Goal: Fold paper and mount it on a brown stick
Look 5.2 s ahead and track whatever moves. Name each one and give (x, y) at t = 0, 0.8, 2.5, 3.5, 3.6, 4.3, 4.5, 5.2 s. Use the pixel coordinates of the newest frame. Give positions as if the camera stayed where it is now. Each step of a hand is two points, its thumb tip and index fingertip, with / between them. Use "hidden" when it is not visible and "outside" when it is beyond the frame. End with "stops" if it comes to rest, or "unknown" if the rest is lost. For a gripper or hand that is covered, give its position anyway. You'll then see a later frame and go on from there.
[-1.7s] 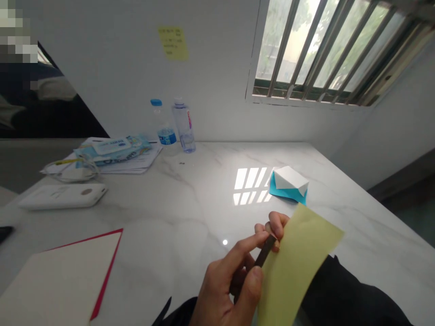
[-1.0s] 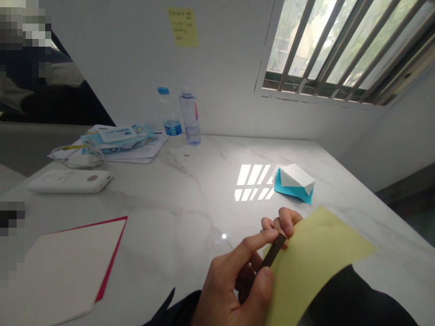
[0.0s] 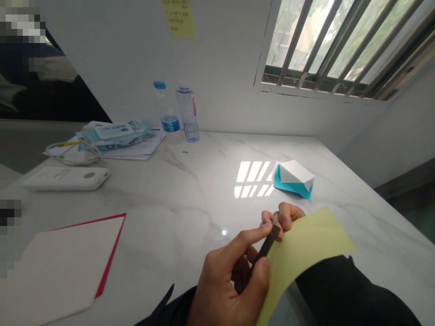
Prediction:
yellow paper square: (302, 248) (306, 250) (230, 196) (264, 145) (259, 139) (219, 120) (176, 103) (198, 117)
brown stick: (262, 253) (263, 253) (206, 261) (234, 188) (227, 185) (186, 168) (175, 174) (192, 182)
left hand: (265, 258)/(269, 231) (263, 261)/(274, 235) (227, 210)/(221, 216) (234, 216)/(233, 206) (227, 208)/(227, 204) (183, 185)/(184, 192) (179, 184)/(184, 199) (193, 193)/(190, 215)
right hand: (303, 229)/(289, 230) (309, 237)/(290, 233) (267, 215)/(247, 198) (227, 200)/(224, 198) (230, 201)/(227, 194) (250, 190)/(257, 168) (245, 199)/(247, 177) (228, 216)/(224, 212)

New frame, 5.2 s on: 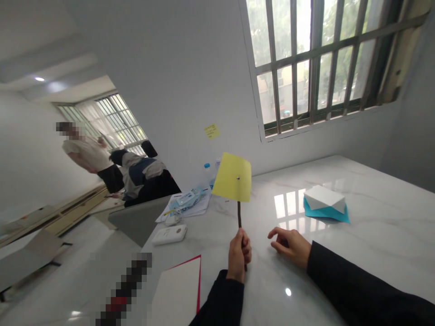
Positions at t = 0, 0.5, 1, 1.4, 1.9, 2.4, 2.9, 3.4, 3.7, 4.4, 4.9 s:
yellow paper square: (234, 177) (274, 188) (278, 190) (258, 178) (245, 181) (265, 179) (233, 180) (226, 187) (228, 188) (267, 180) (274, 190)
brown stick: (240, 219) (255, 219) (256, 219) (244, 214) (248, 215) (254, 219) (243, 219) (242, 228) (247, 224) (260, 218) (251, 217)
left hand: (242, 227)/(244, 244) (253, 231)/(250, 246) (254, 231)/(250, 245) (245, 225)/(243, 240) (256, 239)/(260, 246) (257, 242)/(261, 260) (246, 230)/(252, 245) (242, 229)/(248, 257) (249, 231)/(258, 250) (259, 233)/(264, 234) (246, 229)/(249, 228)
right hand: (272, 244)/(269, 241) (276, 235)/(267, 216) (275, 239)/(265, 216) (286, 216)/(285, 197) (270, 265)/(260, 259) (271, 262)/(266, 264) (269, 269)/(269, 275) (263, 260)/(271, 275) (264, 260)/(274, 276) (269, 236)/(267, 218) (293, 209)/(296, 190)

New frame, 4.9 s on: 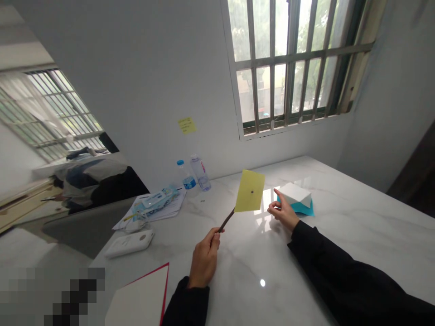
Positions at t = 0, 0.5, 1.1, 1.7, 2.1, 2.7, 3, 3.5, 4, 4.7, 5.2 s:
yellow paper square: (250, 191) (245, 195) (244, 196) (246, 198) (249, 201) (249, 200) (247, 199) (247, 197) (249, 200) (250, 199) (247, 193)
left hand: (220, 233)/(223, 231) (212, 233)/(216, 238) (208, 233)/(213, 239) (209, 234)/(212, 238) (210, 234)/(213, 239) (209, 234)/(213, 238) (208, 234)/(212, 238) (209, 233)/(212, 238) (209, 233)/(213, 238) (209, 234)/(212, 239) (212, 233)/(215, 235)
right hand: (267, 209)/(271, 190) (268, 207)/(270, 193) (271, 211)/(267, 203) (269, 218)/(262, 213) (268, 214)/(265, 194) (270, 220)/(263, 212) (271, 218)/(265, 217) (271, 208)/(275, 183) (271, 208)/(270, 186) (274, 212)/(268, 211) (266, 204)/(266, 208)

